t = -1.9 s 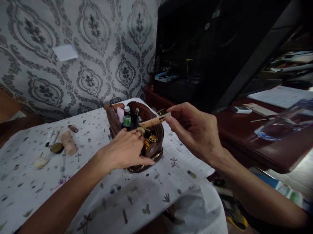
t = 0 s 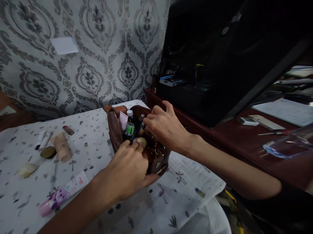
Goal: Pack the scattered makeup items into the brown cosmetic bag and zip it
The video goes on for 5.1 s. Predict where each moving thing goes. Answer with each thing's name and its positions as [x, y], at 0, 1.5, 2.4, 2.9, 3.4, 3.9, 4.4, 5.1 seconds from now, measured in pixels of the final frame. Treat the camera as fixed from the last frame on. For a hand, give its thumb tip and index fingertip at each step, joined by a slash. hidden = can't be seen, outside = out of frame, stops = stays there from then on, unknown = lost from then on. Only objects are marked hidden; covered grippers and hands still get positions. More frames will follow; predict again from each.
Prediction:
white tube with red-ringed cap: [45, 140] [45, 140] [45, 140] hidden hidden hidden hidden outside
brown leather cosmetic bag: [139, 140] [140, 143] [136, 146] stops
left hand: [160, 175]/[146, 158] [159, 174]/[146, 160] [142, 176]/[130, 143] [37, 146]/[43, 143] [45, 145]/[42, 146] [41, 151]/[36, 150] [36, 155]/[45, 145] outside
right hand: [149, 124]/[146, 127] [147, 122]/[150, 126] [118, 149]/[118, 141] [78, 193]/[72, 190] [60, 192]/[54, 189] [68, 186]/[63, 182] stops

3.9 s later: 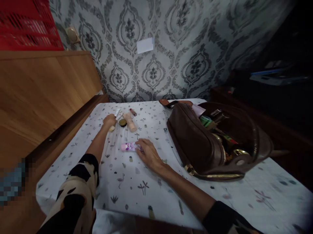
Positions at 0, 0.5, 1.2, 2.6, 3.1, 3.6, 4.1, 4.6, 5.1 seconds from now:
white tube with red-ringed cap: hidden hidden [97, 131] [120, 142] [128, 145] [134, 162] [145, 152] [146, 155] [147, 155]
pink and white cream tube: [131, 147] [131, 147] [131, 147] [131, 141] [137, 138] [140, 140] stops
left hand: [117, 121]/[114, 120] [116, 123]/[120, 118] [101, 126]/[100, 123] [118, 148]/[118, 140] [119, 156]/[127, 151] [133, 169]/[134, 158] [143, 150]/[141, 149] [142, 150]/[138, 154] [142, 149]/[139, 155]
right hand: [137, 149]/[134, 145] [137, 149]/[134, 145] [137, 148]/[134, 145] [134, 145]/[135, 139] [139, 141]/[140, 136] [140, 162]/[135, 156] [147, 158]/[147, 156] stops

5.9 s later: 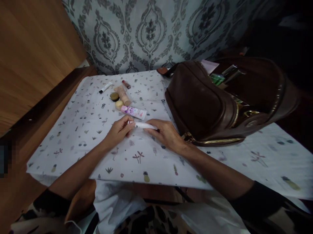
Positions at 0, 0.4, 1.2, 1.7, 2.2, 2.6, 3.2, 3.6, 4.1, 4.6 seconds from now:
white tube with red-ringed cap: [144, 125] [144, 125] [143, 123] [141, 124] [143, 122] [142, 121] [143, 123] [142, 124] [140, 132] [175, 141]
left hand: [135, 122]/[132, 127] [134, 118]/[128, 131] [136, 122]/[132, 124] [138, 126]/[133, 125] [131, 118]/[128, 129] [136, 123]/[131, 123] [137, 127]/[137, 125] [137, 126]/[135, 125] [142, 128]/[139, 126] [165, 129]/[167, 125]
right hand: [144, 128]/[143, 128] [145, 127]/[142, 126] [146, 122]/[146, 125] [148, 116]/[155, 128] [148, 120]/[148, 120] [149, 118]/[150, 121] [150, 117]/[152, 123] [148, 119]/[151, 124] [140, 143]/[144, 137] [164, 146]/[163, 138]

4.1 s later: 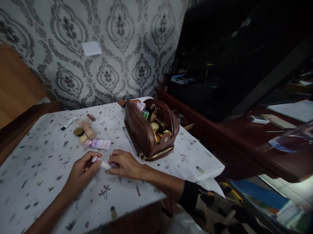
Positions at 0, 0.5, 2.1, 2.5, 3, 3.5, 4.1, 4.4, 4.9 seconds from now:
white tube with red-ringed cap: [102, 164] [130, 164] [182, 112] [176, 112] [174, 104] [153, 97] [154, 104] hidden hidden
left hand: [102, 160]/[101, 158] [120, 156]/[122, 152] [145, 146]/[155, 141] [139, 145]/[149, 143] [145, 144]/[153, 140] [145, 144]/[153, 141] [145, 145]/[153, 142] stops
right hand: [105, 174]/[108, 167] [122, 171]/[121, 163] [181, 118]/[186, 107] [176, 114]/[175, 107] [177, 105]/[175, 100] [153, 93]/[151, 91] [152, 101]/[152, 103] [153, 101]/[151, 103] [158, 105]/[149, 99]

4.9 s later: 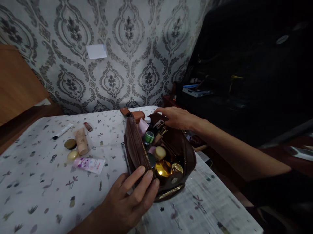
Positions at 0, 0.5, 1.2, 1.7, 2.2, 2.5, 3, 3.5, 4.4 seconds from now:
white tube with black cap: [63, 131] [63, 131] [63, 131] [63, 131] [63, 131] [63, 131] [58, 137] [63, 142] [58, 156]
left hand: [144, 194]/[158, 184] [142, 196]/[158, 184] [144, 194]/[157, 182] [120, 185]/[135, 173] [58, 139]/[60, 132] [60, 136]/[59, 132] [50, 144]/[52, 136] [56, 149]/[60, 140] [59, 164]/[56, 155]
right hand: [165, 123]/[153, 114] [163, 118]/[156, 117] [165, 121]/[157, 124] unknown

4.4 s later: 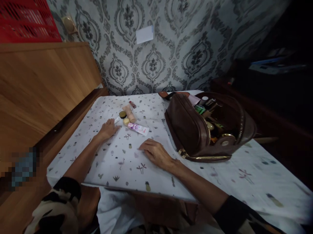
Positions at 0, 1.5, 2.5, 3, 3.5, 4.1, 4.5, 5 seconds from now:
white tube with black cap: [117, 121] [142, 132] stops
left hand: [118, 126]/[115, 121] [140, 134]/[139, 131] [135, 130]/[133, 137] [139, 134]/[136, 132] [135, 127]/[133, 137] [137, 129]/[135, 132] stops
right hand: [145, 149]/[138, 151] [150, 127]/[151, 130] [153, 127]/[154, 129] [154, 127]/[154, 130] [153, 130]/[154, 129] [153, 127]/[154, 131] [154, 126]/[156, 134] [154, 126]/[155, 134]

